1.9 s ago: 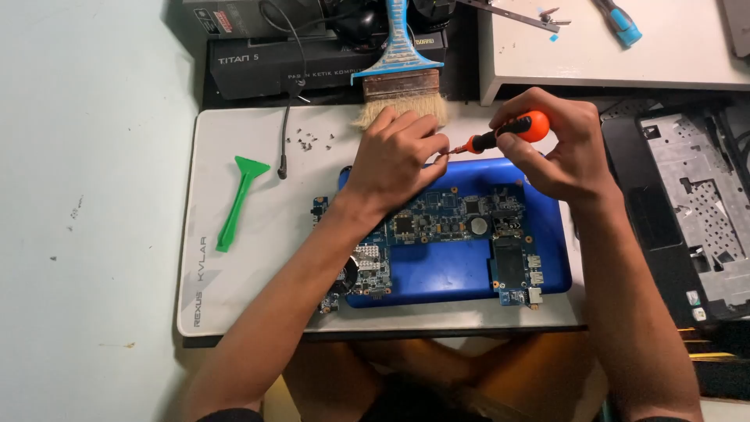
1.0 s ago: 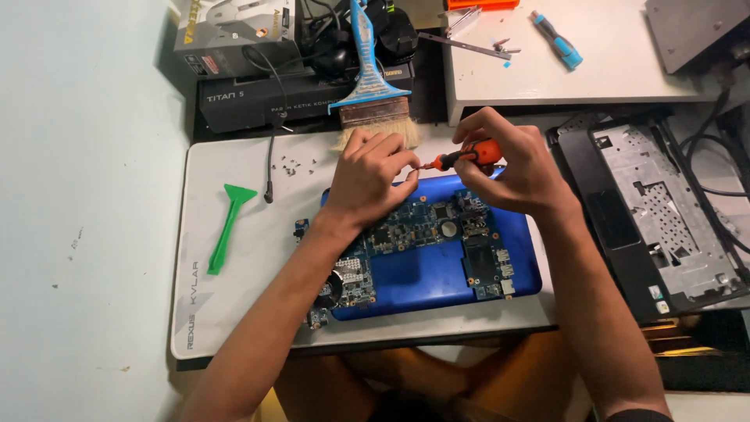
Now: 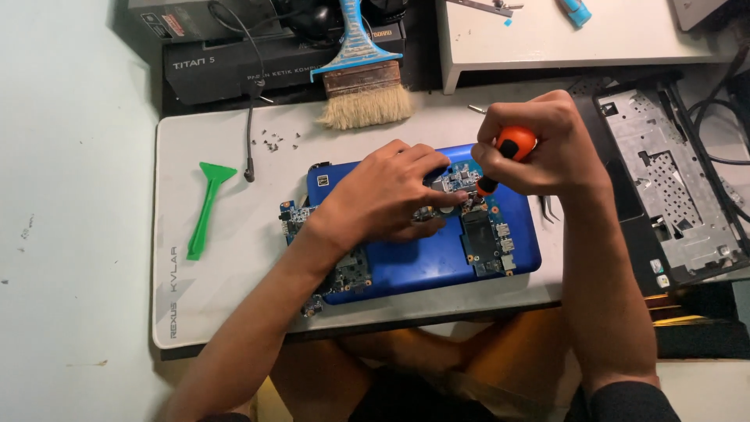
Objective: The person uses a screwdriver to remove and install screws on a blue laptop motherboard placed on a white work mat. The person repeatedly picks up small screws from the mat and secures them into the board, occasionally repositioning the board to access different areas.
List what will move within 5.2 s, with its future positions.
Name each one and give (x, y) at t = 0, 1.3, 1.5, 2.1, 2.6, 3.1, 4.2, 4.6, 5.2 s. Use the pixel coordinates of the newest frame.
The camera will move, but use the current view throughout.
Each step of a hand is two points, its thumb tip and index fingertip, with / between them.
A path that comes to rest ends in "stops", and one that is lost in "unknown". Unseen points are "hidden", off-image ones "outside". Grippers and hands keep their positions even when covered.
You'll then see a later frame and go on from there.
orange and black screwdriver: (502, 162) (479, 205) (478, 206) (478, 211) (505, 198) (511, 183) (497, 206) (500, 204) (508, 190)
left hand: (448, 223)/(458, 201) (448, 223)/(459, 199) (456, 227)/(476, 185) (461, 207)/(481, 202) (462, 215)/(474, 203) (464, 217)/(479, 200) stops
right hand: (478, 151)/(491, 156) (465, 207)/(501, 209) (463, 195)/(487, 195) (471, 177)/(517, 189) (479, 166)/(567, 208) (490, 185)/(519, 166) (465, 170)/(553, 211) (478, 164)/(552, 198) (500, 192)/(525, 167)

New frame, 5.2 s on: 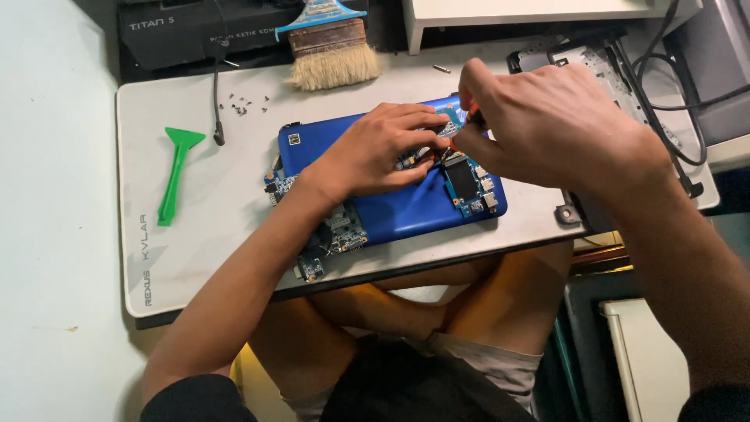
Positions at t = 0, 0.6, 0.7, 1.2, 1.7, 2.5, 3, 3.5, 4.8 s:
orange and black screwdriver: (468, 125) (459, 141) (459, 142) (476, 128) (465, 144) (458, 140) (462, 144) (455, 147) (513, 13)
right hand: (460, 126)/(482, 104) (460, 96)/(498, 114) (438, 114)/(489, 115) (434, 129)/(501, 130) (461, 112)/(518, 140) (466, 137)/(473, 134) (458, 151)/(494, 138) (454, 146)/(488, 143) (492, 31)/(498, 2)

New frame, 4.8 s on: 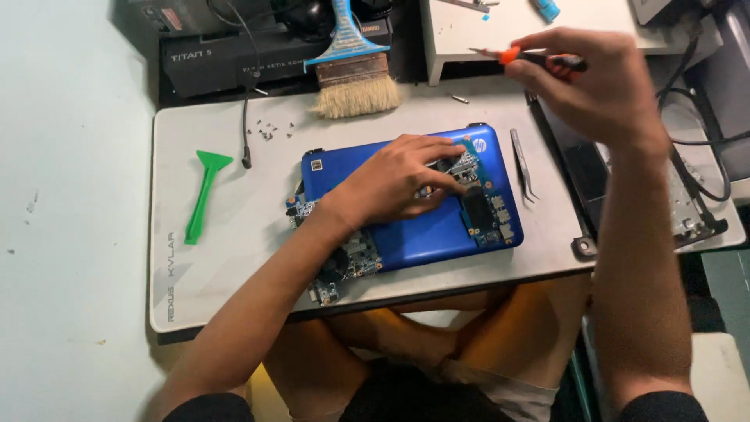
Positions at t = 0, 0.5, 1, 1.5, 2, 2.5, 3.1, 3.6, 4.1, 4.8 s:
orange and black screwdriver: (533, 57) (488, 80) (464, 126) (483, 109) (505, 108) (498, 119) (507, 139) (502, 123) (463, 131) (478, 97)
blue laptop motherboard: (395, 206) (392, 203) (392, 203) (392, 203) (394, 207) (404, 225) (408, 240) (409, 216) (416, 216) (406, 205)
blue laptop lid: (411, 200) (411, 200) (411, 200) (411, 200) (413, 204) (413, 219) (418, 244) (421, 229) (423, 228) (413, 219)
blue-handled paintbrush: (349, 53) (349, 53) (351, 49) (336, 36) (330, 42) stops
left hand: (439, 201)/(465, 192) (382, 105)/(391, 84) (346, 86)/(312, 75) (329, 83)/(295, 71) (431, 162)/(399, 143) (438, 185)/(395, 155) (449, 201)/(406, 172) (436, 179)/(408, 163) (437, 174)/(421, 145) (427, 165)/(402, 165)
right hand: (512, 73)/(519, 46) (473, 86)/(478, 66) (438, 135)/(447, 130) (456, 113)/(471, 113) (478, 112)/(502, 125) (476, 126)/(495, 138) (472, 160)/(506, 165) (467, 138)/(501, 139) (438, 140)/(463, 140) (473, 108)/(468, 97)

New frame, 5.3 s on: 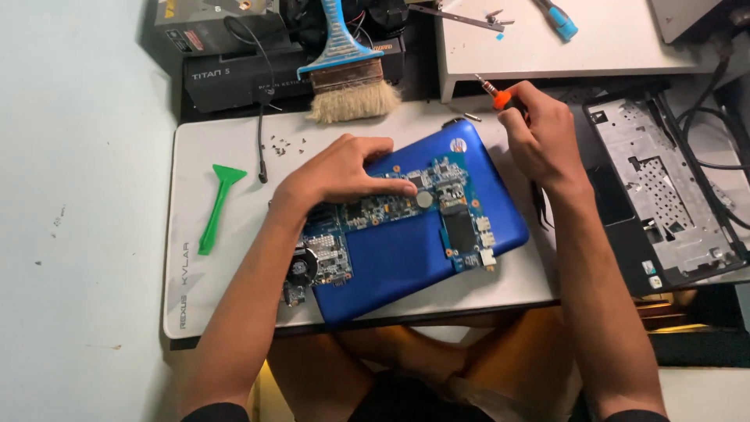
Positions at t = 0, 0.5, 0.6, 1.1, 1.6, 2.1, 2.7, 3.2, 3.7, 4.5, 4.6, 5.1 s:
orange and black screwdriver: (512, 105) (510, 111) (540, 91) (542, 86) (490, 118) (475, 129) (502, 126) (502, 126) (516, 116) (515, 114) (506, 116) (473, 136)
blue laptop motherboard: (382, 211) (407, 235) (404, 233) (325, 149) (377, 206) (405, 214) stops
blue laptop lid: (410, 224) (421, 242) (419, 234) (358, 163) (394, 228) (405, 236) (414, 243) stops
blue-handled paintbrush: (342, 59) (342, 59) (342, 59) (342, 59) (342, 59) (342, 59) (342, 59) (348, 58) (283, 35) (358, 69) stops
silver screwdriver bit: (473, 117) (473, 117) (473, 117) (473, 117) hidden hidden hidden hidden (469, 111) (470, 109) (463, 110) (412, 134)
left hand: (413, 195)/(377, 176) (448, 220)/(413, 186) (443, 218)/(407, 183) (330, 108)/(337, 125) (411, 185)/(368, 174) (434, 197)/(391, 173) (443, 199)/(408, 174) (361, 106)/(314, 57) (314, 59)/(258, 56) (361, 112)/(336, 77) (360, 109)/(328, 79) (414, 142)/(409, 145)
right hand: (505, 115)/(501, 107) (505, 119)/(500, 99) (538, 97)/(532, 86) (542, 97)/(532, 86) (496, 128)/(482, 116) (476, 137)/(470, 123) (505, 128)/(497, 125) (509, 132)/(497, 127) (517, 115)/(509, 112) (519, 116)/(509, 112) (508, 118)/(499, 112) (475, 137)/(460, 122)

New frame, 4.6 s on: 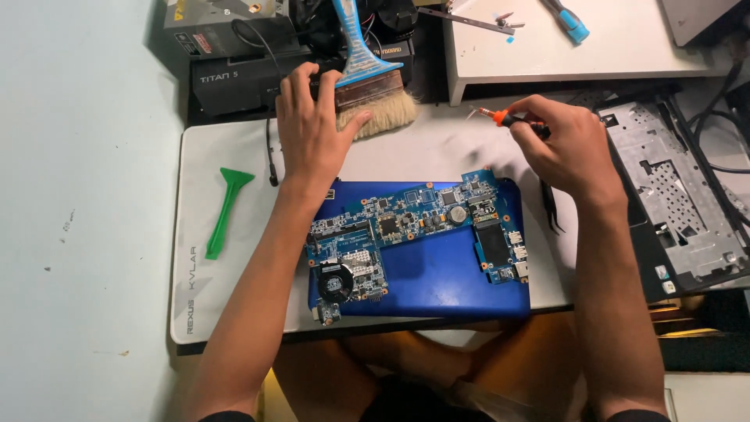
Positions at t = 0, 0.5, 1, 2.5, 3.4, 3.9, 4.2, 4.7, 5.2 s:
orange and black screwdriver: (516, 121) (482, 140) (464, 148) (476, 143) (329, 131) (332, 124) (345, 115) (341, 132) (343, 133)
silver screwdriver bit: (471, 114) (420, 138) (432, 161) hidden hidden (494, 145) stops
left hand: (367, 112)/(336, 82) (422, 146)/(417, 149) (430, 164)/(419, 163) (278, 137)/(279, 141) (265, 133)/(266, 137) (282, 148)/(288, 150) (273, 146)/(284, 148) (279, 141)/(289, 139) (286, 146)/(296, 137)
right hand: (518, 123)/(508, 116) (485, 142)/(469, 126) (447, 163)/(444, 152) (482, 154)/(473, 130) (327, 141)/(314, 124) (330, 127)/(317, 118) (338, 117)/(327, 106) (337, 137)/(325, 122) (339, 140)/(329, 125)

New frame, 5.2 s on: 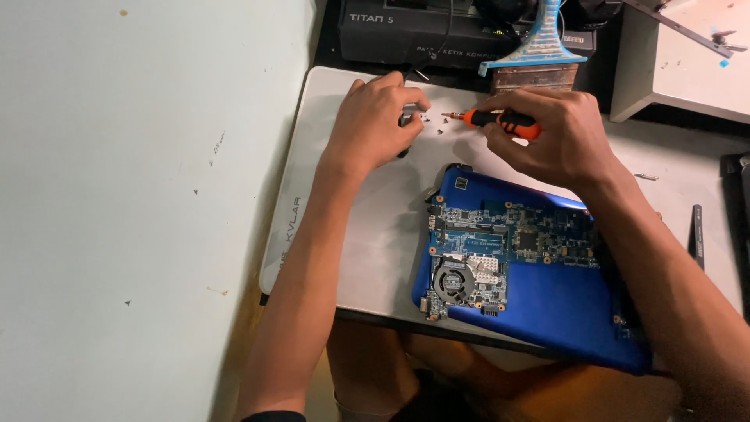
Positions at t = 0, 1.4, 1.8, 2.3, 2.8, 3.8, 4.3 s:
orange and black screwdriver: (497, 121) (487, 120) (498, 117) (502, 117) (524, 110) (717, 150) (720, 150)
tiny dark screw: hidden hidden (443, 111) (444, 111) (458, 106) (628, 140) (632, 140)
left hand: (414, 115)/(426, 108) (426, 113)/(421, 115) (437, 121)/(437, 121) (430, 121)/(431, 124) (456, 115)/(458, 96) (630, 252)/(583, 201) (608, 137)/(604, 109)
right hand: (490, 127)/(483, 107) (481, 129)/(471, 108) (490, 120)/(478, 102) (496, 120)/(487, 103) (514, 114)/(500, 94) (715, 151)/(692, 133) (721, 151)/(696, 130)

